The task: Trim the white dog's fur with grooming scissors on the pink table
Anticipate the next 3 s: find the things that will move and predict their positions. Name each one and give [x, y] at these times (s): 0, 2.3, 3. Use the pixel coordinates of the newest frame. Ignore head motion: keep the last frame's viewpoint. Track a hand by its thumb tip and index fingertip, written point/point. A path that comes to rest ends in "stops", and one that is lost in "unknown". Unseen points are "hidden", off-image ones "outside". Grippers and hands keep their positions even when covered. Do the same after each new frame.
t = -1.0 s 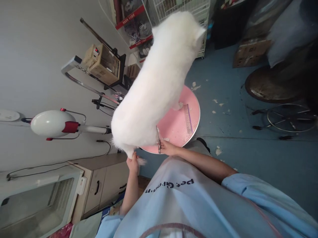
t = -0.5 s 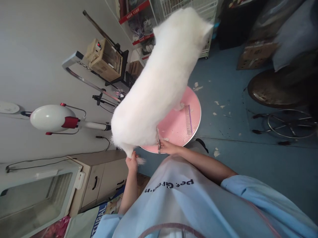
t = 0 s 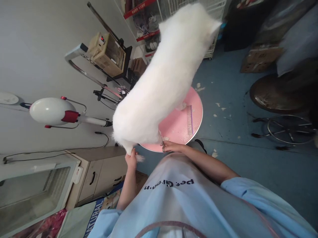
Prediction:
metal grooming scissors: [162, 141] [159, 140] [157, 135]
right hand: [164, 152]/[161, 146] [157, 150]/[157, 146] [155, 147]/[156, 142]

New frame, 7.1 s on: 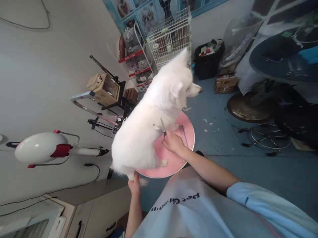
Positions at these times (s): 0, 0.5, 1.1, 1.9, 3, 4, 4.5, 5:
metal grooming scissors: [163, 130] [161, 130] [167, 132] [171, 126] [179, 117] [178, 118] [176, 112] [180, 106]
left hand: [137, 171]/[139, 177] [137, 171]/[138, 177] [136, 171]/[137, 177] [132, 170]/[135, 178] [139, 180]/[143, 185] [141, 176]/[147, 182] [141, 177]/[147, 181] [142, 174]/[146, 179]
right hand: [166, 138]/[166, 135] [167, 139]/[165, 136] [166, 139]/[166, 137] [167, 133]/[169, 130] [179, 125]/[176, 121] [180, 125]/[176, 122] [177, 117]/[177, 113] [180, 114]/[180, 110]

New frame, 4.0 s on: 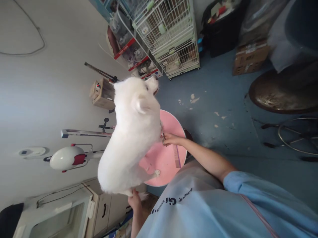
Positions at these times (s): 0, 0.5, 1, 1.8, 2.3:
metal grooming scissors: [162, 135] [158, 129] [160, 125] [159, 124] [152, 128]
left hand: [132, 189]/[138, 193] [134, 187]/[140, 191] [136, 185]/[139, 188] [134, 181]/[141, 184] [138, 181]/[142, 182]
right hand: [163, 144]/[161, 139] [159, 136]/[160, 131] [160, 135]/[161, 128] [159, 135]/[161, 129] [155, 140]/[156, 132]

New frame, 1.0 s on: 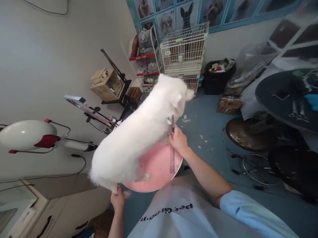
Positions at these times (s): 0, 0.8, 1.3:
left hand: [120, 185]/[123, 190] [119, 181]/[125, 185] [123, 180]/[126, 183]

